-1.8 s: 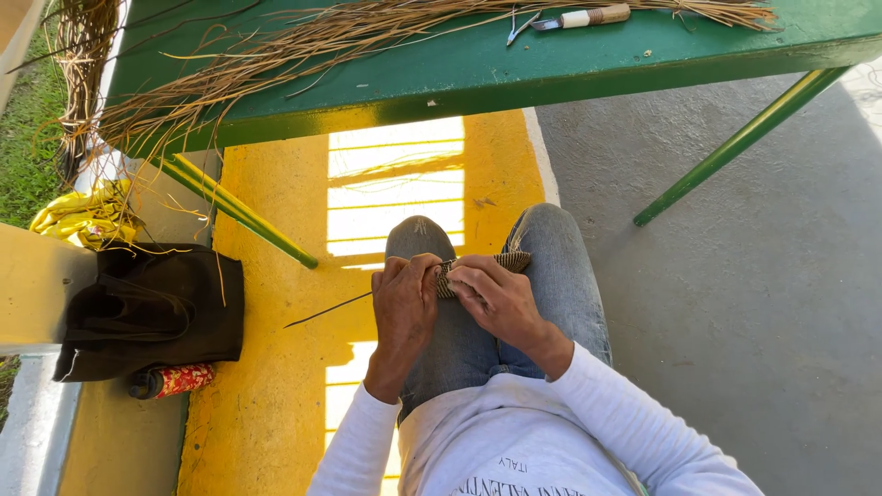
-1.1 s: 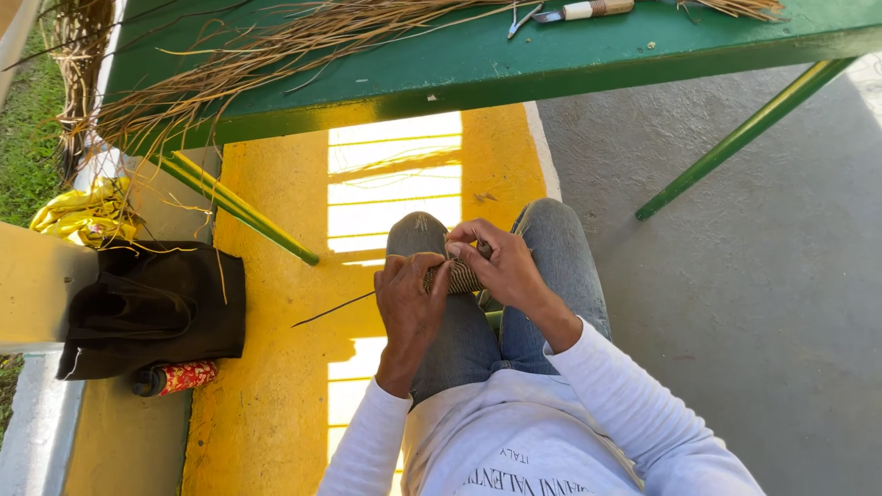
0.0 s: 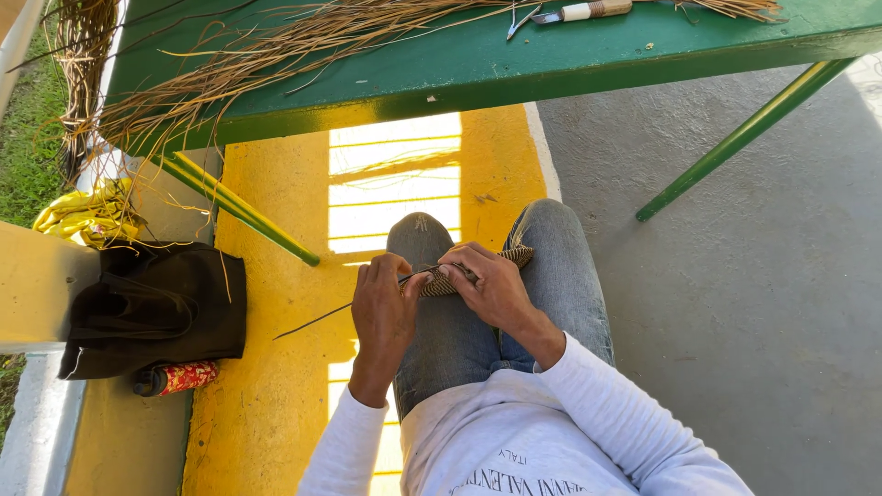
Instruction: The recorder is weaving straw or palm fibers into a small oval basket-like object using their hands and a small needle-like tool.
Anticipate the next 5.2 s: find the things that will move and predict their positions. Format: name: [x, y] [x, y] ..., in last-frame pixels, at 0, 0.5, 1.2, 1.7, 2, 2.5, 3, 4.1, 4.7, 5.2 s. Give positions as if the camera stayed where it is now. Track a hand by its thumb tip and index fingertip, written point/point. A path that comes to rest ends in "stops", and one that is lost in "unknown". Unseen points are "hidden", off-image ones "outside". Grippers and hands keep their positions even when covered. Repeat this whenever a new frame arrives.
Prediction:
oval woven straw mat: [449, 280] [451, 280] [453, 280] [465, 266] [473, 270] [472, 272] [480, 276] [501, 338] [515, 345] [514, 343]
blue-handled awl: hidden hidden hidden [515, 373] [498, 356] [469, 341] [467, 344] hidden hidden hidden
left hand: [426, 276]/[404, 269] [435, 279]/[436, 261] [437, 278]/[430, 269] [429, 259]/[430, 252] [438, 266]/[439, 257] [445, 276]/[445, 264] [450, 283]/[450, 276] [436, 294]/[440, 294] [450, 300]/[454, 299] [450, 300]/[454, 299]
right hand: [444, 269]/[444, 260] [447, 264]/[445, 259] [438, 256]/[443, 253] [491, 339]/[494, 322] [483, 324]/[476, 317] [460, 300]/[449, 298] [460, 301]/[452, 302] outside outside [513, 5]/outside

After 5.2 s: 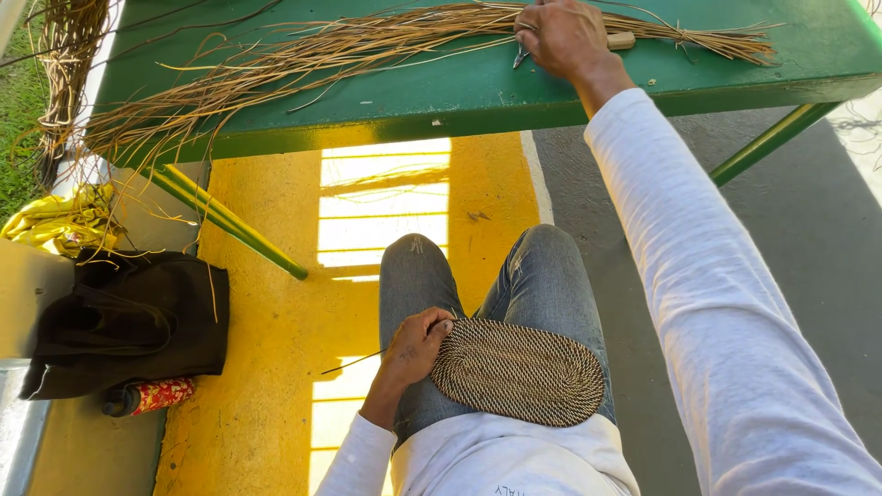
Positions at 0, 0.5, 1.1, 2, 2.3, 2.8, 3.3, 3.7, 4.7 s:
wooden-handled knife with white tape: [615, 41] [615, 41] [615, 41] [615, 41] [615, 41] [615, 41] [615, 41] [615, 41] [585, 47]
single straw strand: hidden [434, 57] [416, 98] [426, 74] [392, 106] [480, 224] [505, 263] [460, 293] [507, 285]
left hand: [449, 321]/[452, 321] [453, 321]/[454, 319] [443, 165]/[422, 105] [365, 94]/[349, 102] [332, 168]/[324, 172] [467, 248]/[460, 246] [352, 283]/[347, 291] [217, 329]/[201, 337] [493, 304]/[499, 309]
right hand: [519, 32]/[519, 24] [484, 53]/[477, 51] [525, 97]/[521, 91] [647, 18]/[644, 20] [655, 11]/[650, 11] [500, 223]/[490, 221] [688, 247]/[671, 249] [684, 247]/[670, 251] [583, 44]/[581, 30]

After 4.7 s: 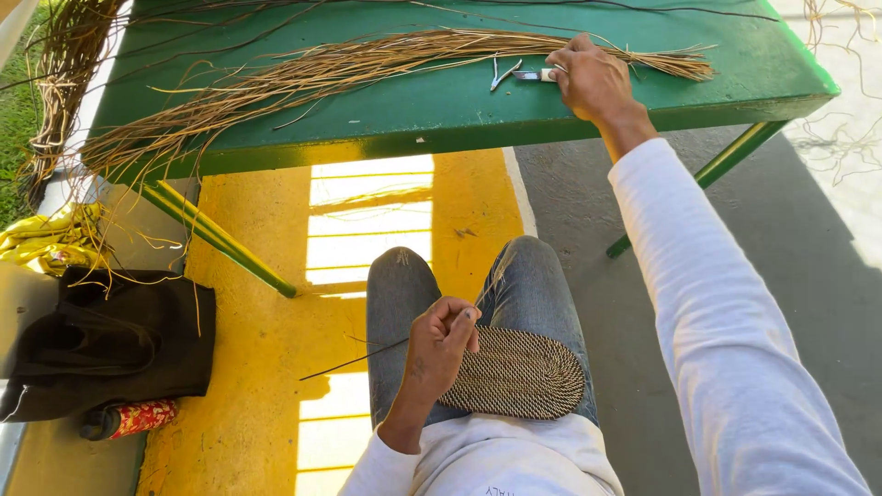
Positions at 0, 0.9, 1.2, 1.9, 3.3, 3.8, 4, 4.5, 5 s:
wooden-handled knife with white tape: [550, 74] [546, 328] [541, 332] [547, 335] [540, 337] [555, 331] [557, 332] [534, 360] [537, 361]
single straw strand: [485, 292] [505, 304] [503, 330] [509, 338] [514, 335] [517, 341] [518, 343] [490, 323] [500, 334]
left hand: [472, 311]/[478, 316] [485, 320]/[491, 333] [490, 328]/[495, 349] [484, 340]/[494, 364] [501, 344]/[505, 356] [496, 348]/[503, 364] [496, 351]/[504, 366] [490, 334]/[493, 336] [494, 340]/[495, 344]
right hand: [551, 72]/[549, 59] [545, 325]/[540, 334] [533, 338]/[521, 326] [532, 337]/[532, 319] [531, 345]/[522, 325] [543, 337]/[538, 318] [549, 340]/[544, 320] [519, 335]/[500, 316] [523, 330]/[513, 330]

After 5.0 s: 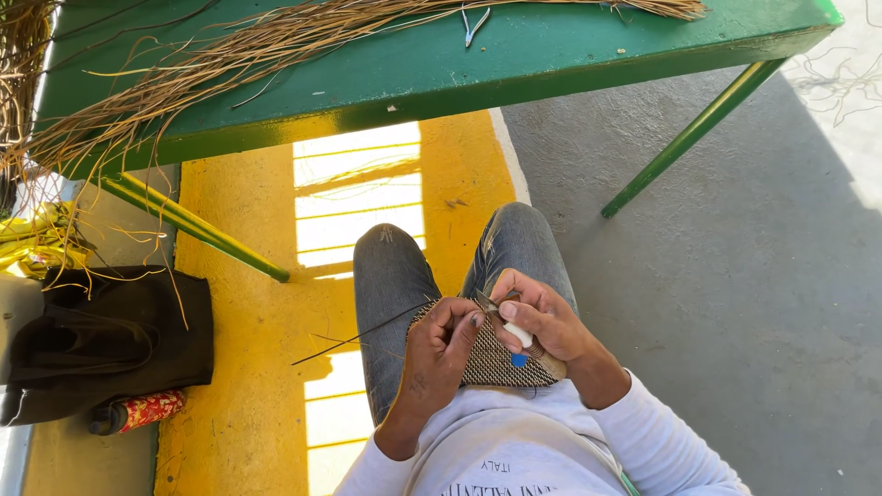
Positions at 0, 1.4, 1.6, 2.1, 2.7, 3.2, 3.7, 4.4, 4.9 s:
oval woven straw mat: [488, 350] [488, 350] [488, 350] [488, 350] [488, 350] [485, 325] [469, 308] [445, 275] [443, 278]
blue-handled awl: [518, 358] [510, 357] [520, 343] [587, 13] [557, 176] [534, 306] [522, 308] [499, 306] [482, 305]
wooden-handled knife with white tape: [522, 336] [503, 334] [508, 320] [507, 39] [496, 25] stops
single straw strand: [485, 310] [472, 302] [461, 301] [462, 299] [447, 284] [483, 278] [488, 242] [454, 234] [448, 237]
left hand: [479, 317]/[481, 320] [461, 308]/[465, 311] [442, 316]/[445, 319] [442, 319]/[444, 328] [427, 284]/[426, 286] [420, 268]/[410, 269] [418, 274]/[416, 273] [426, 285]/[424, 270] [425, 288]/[424, 275]
right hand: [509, 304]/[499, 305] [494, 300]/[478, 296] [503, 287]/[489, 285] [495, 42]/[491, 33] [458, 135]/[452, 133] [491, 269]/[484, 277] [488, 264]/[484, 264] [450, 248]/[449, 246] [448, 250]/[448, 250]

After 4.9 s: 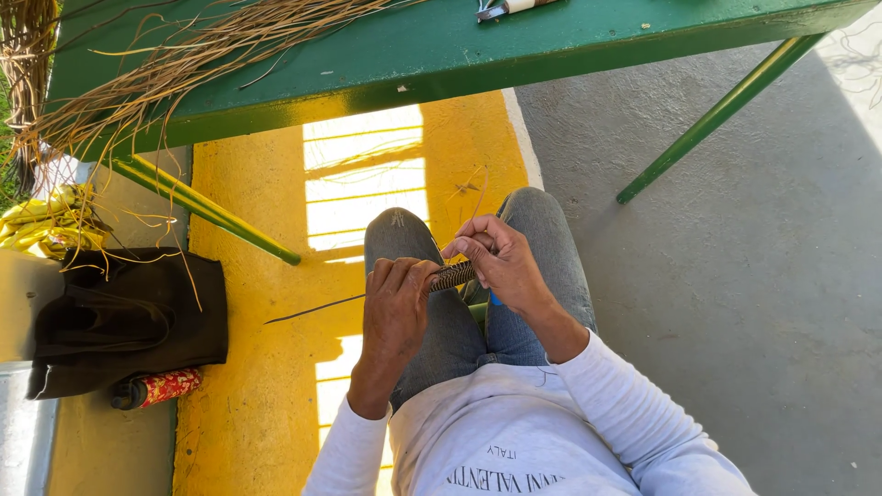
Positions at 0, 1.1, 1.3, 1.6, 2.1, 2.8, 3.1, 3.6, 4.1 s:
blue-handled awl: [495, 298] [504, 313] [507, 315] [499, 316] [500, 318] [496, 321] [494, 306] hidden hidden
left hand: [437, 279]/[436, 266] [445, 287]/[441, 275] [447, 289]/[442, 277] [444, 291]/[441, 279] [448, 286]/[445, 274] [451, 282]/[448, 272] [446, 278]/[443, 266] [444, 284]/[429, 284] [448, 262]/[444, 253]
right hand: [460, 241]/[460, 240] [459, 265]/[453, 273] [462, 267]/[456, 276] [460, 266]/[453, 274] [462, 262]/[457, 271] [465, 265]/[457, 271] [467, 264]/[457, 264] [466, 272]/[465, 263] [460, 264]/[465, 255]

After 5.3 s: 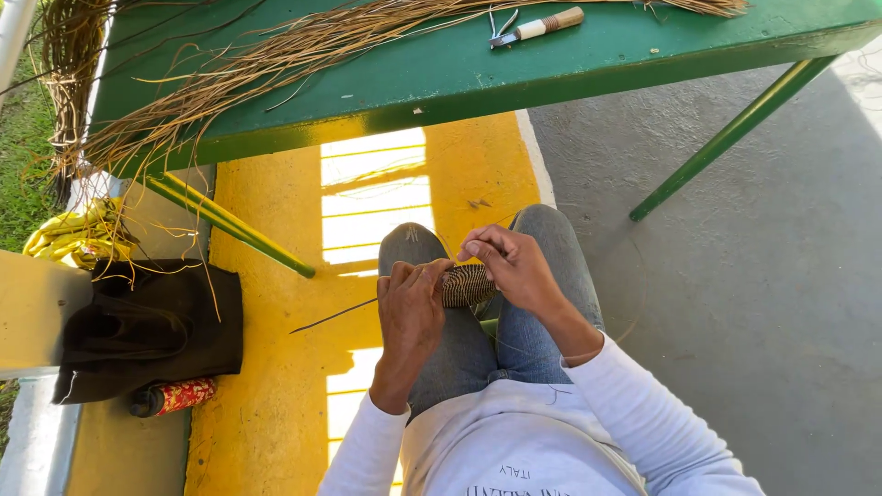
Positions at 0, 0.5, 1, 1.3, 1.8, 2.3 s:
single straw strand: [458, 258] [480, 228] [474, 230] [453, 259] [467, 282] [459, 241]
right hand: [473, 246]/[467, 250] [461, 256]/[460, 261] [458, 256]/[458, 263] [463, 259]/[458, 252] [506, 296]/[492, 294] [469, 289]/[465, 274]

